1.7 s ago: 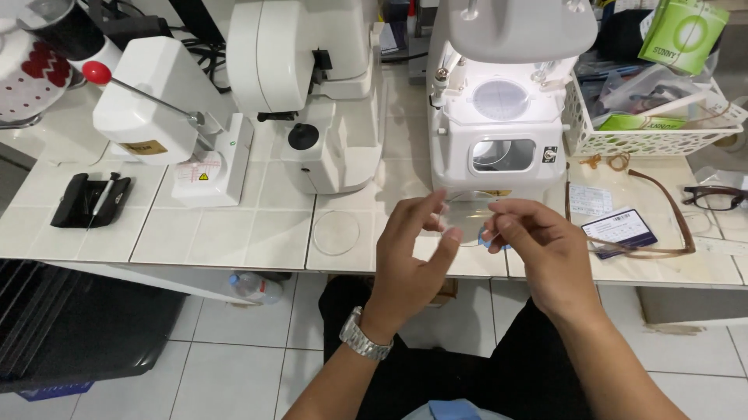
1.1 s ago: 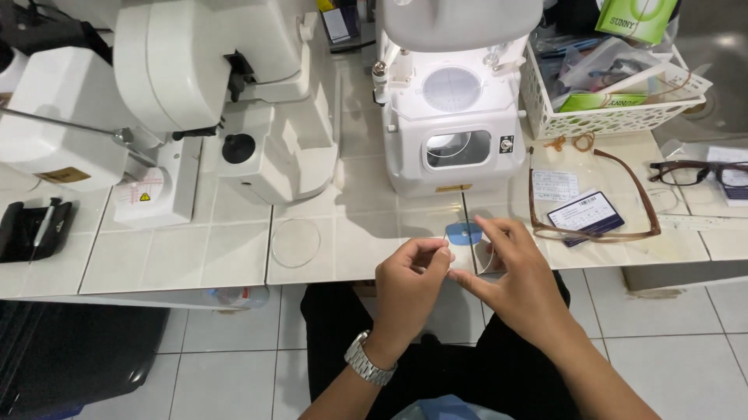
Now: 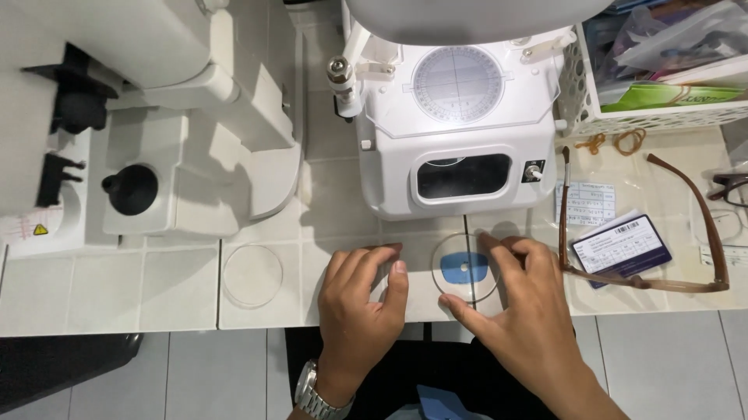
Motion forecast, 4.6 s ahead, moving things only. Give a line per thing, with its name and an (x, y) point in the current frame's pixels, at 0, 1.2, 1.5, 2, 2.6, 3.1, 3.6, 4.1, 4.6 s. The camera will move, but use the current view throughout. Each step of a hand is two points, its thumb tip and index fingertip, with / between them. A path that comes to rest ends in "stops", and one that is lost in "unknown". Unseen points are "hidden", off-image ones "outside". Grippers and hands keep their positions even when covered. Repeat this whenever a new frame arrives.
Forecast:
clear round lens with yellow markings: (465, 268) (465, 270) (466, 271) (466, 271) (523, 237) (509, 212) (518, 347) (508, 327) (508, 328)
left hand: (398, 265)/(395, 253) (399, 260)/(398, 254) (399, 259)/(397, 255) (398, 258)/(398, 254) (383, 268)/(389, 251) (382, 278)/(389, 258) (460, 289)/(450, 257) stops
right hand: (444, 302)/(480, 237) (447, 307)/(484, 240) (447, 308)/(483, 238) (446, 308)/(484, 240) (496, 278)/(553, 189) (484, 250)/(534, 155) (496, 378)/(535, 306) (487, 358)/(528, 292) (485, 360)/(527, 293)

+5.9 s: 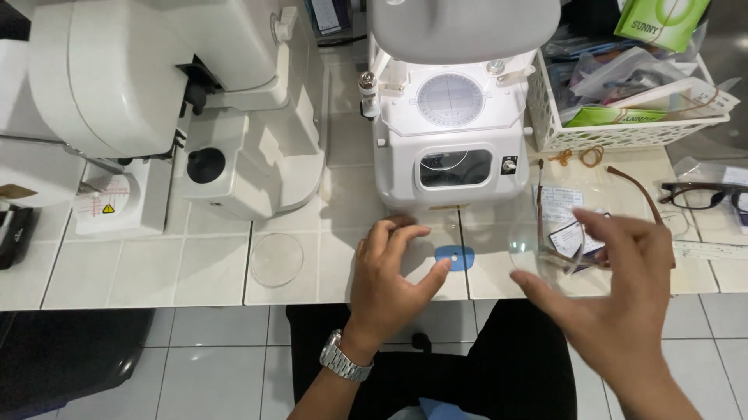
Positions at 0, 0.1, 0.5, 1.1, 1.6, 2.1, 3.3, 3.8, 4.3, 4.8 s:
clear round lens with yellow markings: (546, 246) (527, 198) (452, 103) (451, 98) (451, 103) (489, 220) (470, 256) stops
blue plastic lens template: (453, 258) (453, 258) (453, 258) (453, 258) (453, 256) (413, 261) (468, 258) (465, 262) stops
left hand: (447, 262)/(427, 232) (431, 253)/(412, 224) (413, 233)/(393, 188) (407, 128)/(415, 102) (465, 249)/(439, 208) (420, 269)/(398, 249) (475, 297)/(460, 258) (475, 301)/(460, 262) stops
right hand: (518, 274)/(578, 211) (496, 229)/(552, 156) (431, 145)/(468, 72) (494, 117)/(491, 89) (435, 143)/(470, 85) (464, 262)/(507, 181) (441, 271)/(500, 219) (440, 273)/(499, 222) stops

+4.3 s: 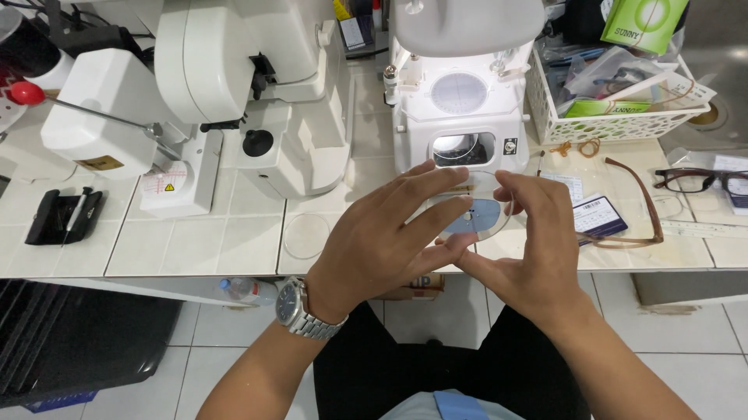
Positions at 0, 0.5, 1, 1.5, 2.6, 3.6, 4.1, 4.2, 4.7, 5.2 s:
clear round lens with yellow markings: (477, 205) (479, 206) (480, 207) (480, 207) (477, 208) (459, 93) stops
blue plastic lens template: (472, 215) (474, 215) (475, 216) (474, 216) (473, 216) (441, 240) stops
left hand: (480, 231)/(465, 199) (484, 232)/(469, 200) (483, 233)/(469, 200) (484, 233)/(468, 200) (482, 232)/(468, 201) (403, 203)/(399, 178) (420, 136)/(425, 107) (423, 128)/(430, 99) (423, 127)/(429, 94) (424, 128)/(429, 92)
right hand: (453, 235)/(501, 178) (457, 233)/(504, 179) (458, 233)/(505, 179) (454, 234)/(502, 179) (458, 236)/(501, 181) (462, 122)/(489, 67) (506, 101)/(494, 84) stops

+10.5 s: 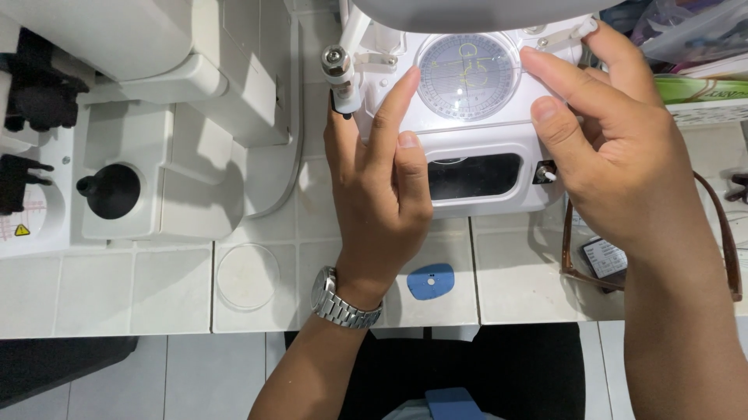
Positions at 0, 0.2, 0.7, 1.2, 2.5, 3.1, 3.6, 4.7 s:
left hand: (401, 143)/(412, 80) (401, 143)/(412, 80) (400, 144)/(413, 80) (400, 142)/(413, 78) (400, 144)/(413, 77) (400, 141)/(411, 71) (398, 147)/(405, 75) (319, 149)/(339, 118)
right hand: (542, 104)/(530, 63) (543, 105)/(529, 62) (545, 104)/(531, 61) (544, 106)/(530, 63) (547, 105)/(530, 63) (547, 109)/(529, 60) (552, 113)/(531, 70) outside

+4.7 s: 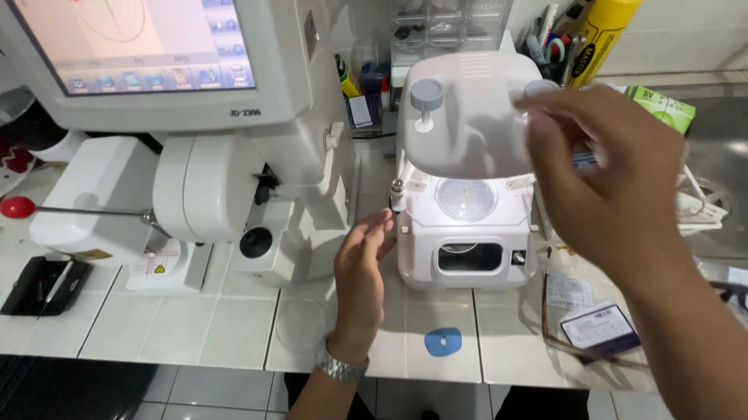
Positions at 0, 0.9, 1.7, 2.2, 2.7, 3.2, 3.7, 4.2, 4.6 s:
clear round lens with yellow markings: (466, 197) (466, 197) (466, 197) (466, 197) (466, 197) (405, 213) (418, 217) (408, 219) (406, 293)
left hand: (377, 227)/(389, 212) (415, 92)/(424, 113) (422, 107)/(411, 101) (420, 101)/(425, 103) (410, 107)/(400, 106) (384, 186)/(402, 202) (414, 193)/(412, 215) (412, 206)/(402, 217) (418, 292)/(404, 292)
right hand: (542, 115)/(521, 105) (427, 101)/(420, 90) (421, 120)/(411, 103) (422, 123)/(405, 107) (414, 127)/(415, 103) (396, 91)/(422, 51) (434, 216)/(426, 225) (414, 215)/(417, 225) (414, 291)/(415, 290)

